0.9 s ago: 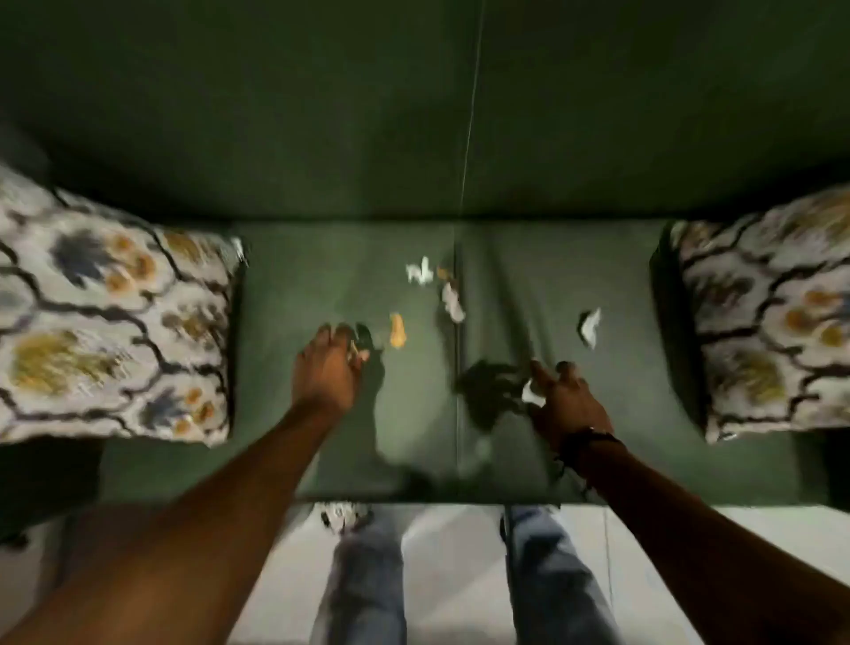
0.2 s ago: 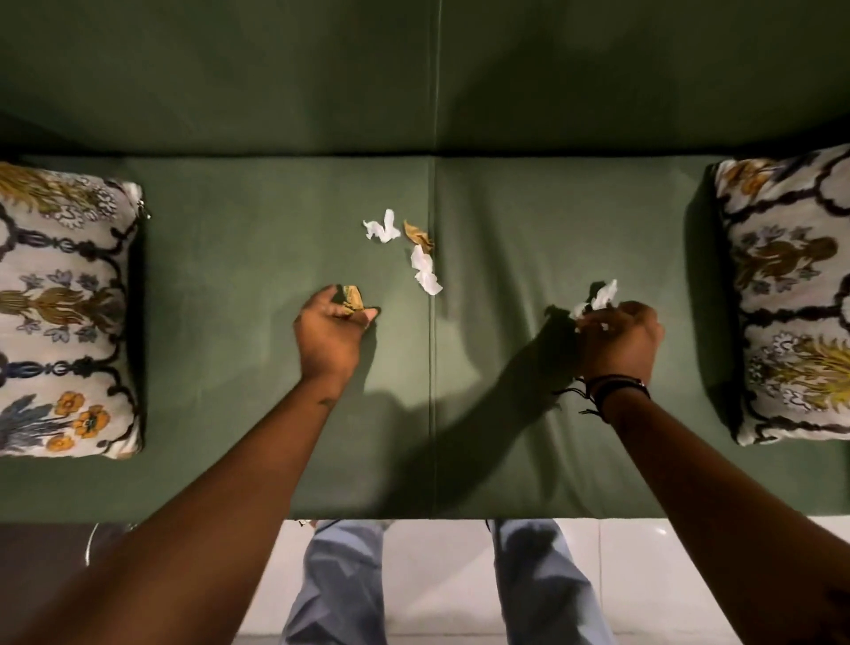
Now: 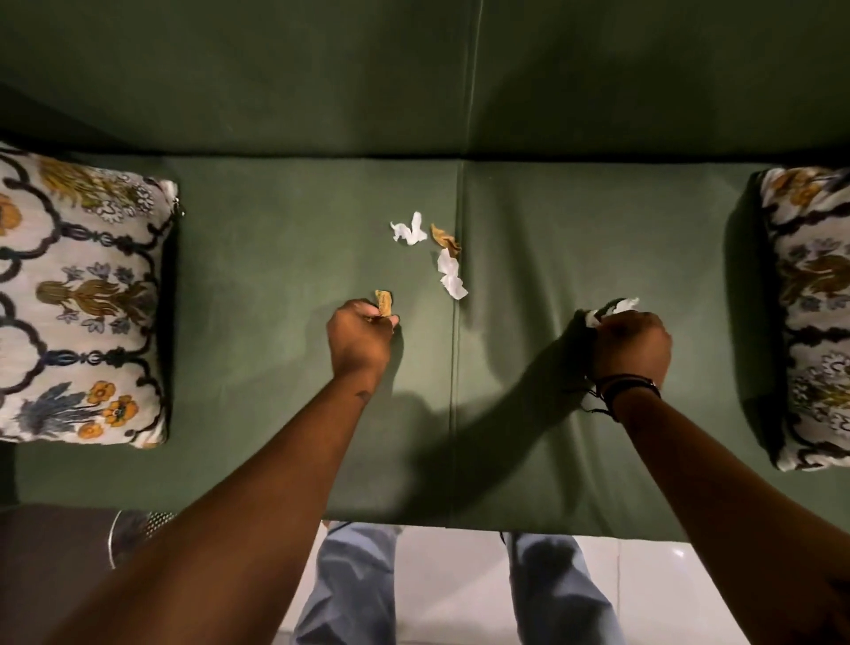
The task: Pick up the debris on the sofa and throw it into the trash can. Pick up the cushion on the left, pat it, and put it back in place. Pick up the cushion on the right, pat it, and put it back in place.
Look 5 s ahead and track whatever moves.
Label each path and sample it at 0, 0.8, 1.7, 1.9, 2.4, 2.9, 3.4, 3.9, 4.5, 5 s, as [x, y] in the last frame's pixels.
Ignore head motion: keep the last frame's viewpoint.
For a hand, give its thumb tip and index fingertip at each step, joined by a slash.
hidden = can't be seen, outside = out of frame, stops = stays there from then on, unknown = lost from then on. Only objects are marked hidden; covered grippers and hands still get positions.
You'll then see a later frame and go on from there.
orange peel scrap: [384, 303] [206, 487] hidden hidden hidden hidden hidden hidden hidden hidden
crumpled white paper scrap: [450, 274] [317, 374] hidden hidden hidden hidden hidden hidden hidden hidden
twisted white paper scrap: [409, 230] [409, 230] [409, 230] [409, 230] [272, 328] [147, 552] hidden hidden hidden hidden
brown peel scrap: [445, 239] [445, 239] [445, 239] [445, 239] [352, 340] hidden hidden hidden hidden hidden
floral patterned cushion: [77, 299] [77, 299] [77, 299] [77, 299] [77, 299] [77, 299] [31, 222] [34, 80] outside outside
left hand: [397, 320]/[384, 317] [217, 495]/[210, 503] [232, 408]/[232, 397] [365, 270]/[350, 247] [272, 338]/[276, 336] [123, 575]/[117, 567] outside outside [239, 229]/[184, 189] outside
right hand: [610, 318]/[610, 327] [332, 391]/[313, 391] [310, 354]/[310, 330] [435, 251]/[446, 232] [365, 349]/[360, 347] [141, 543]/[157, 531] outside outside/[46, 41] [342, 206]/[456, 165] outside

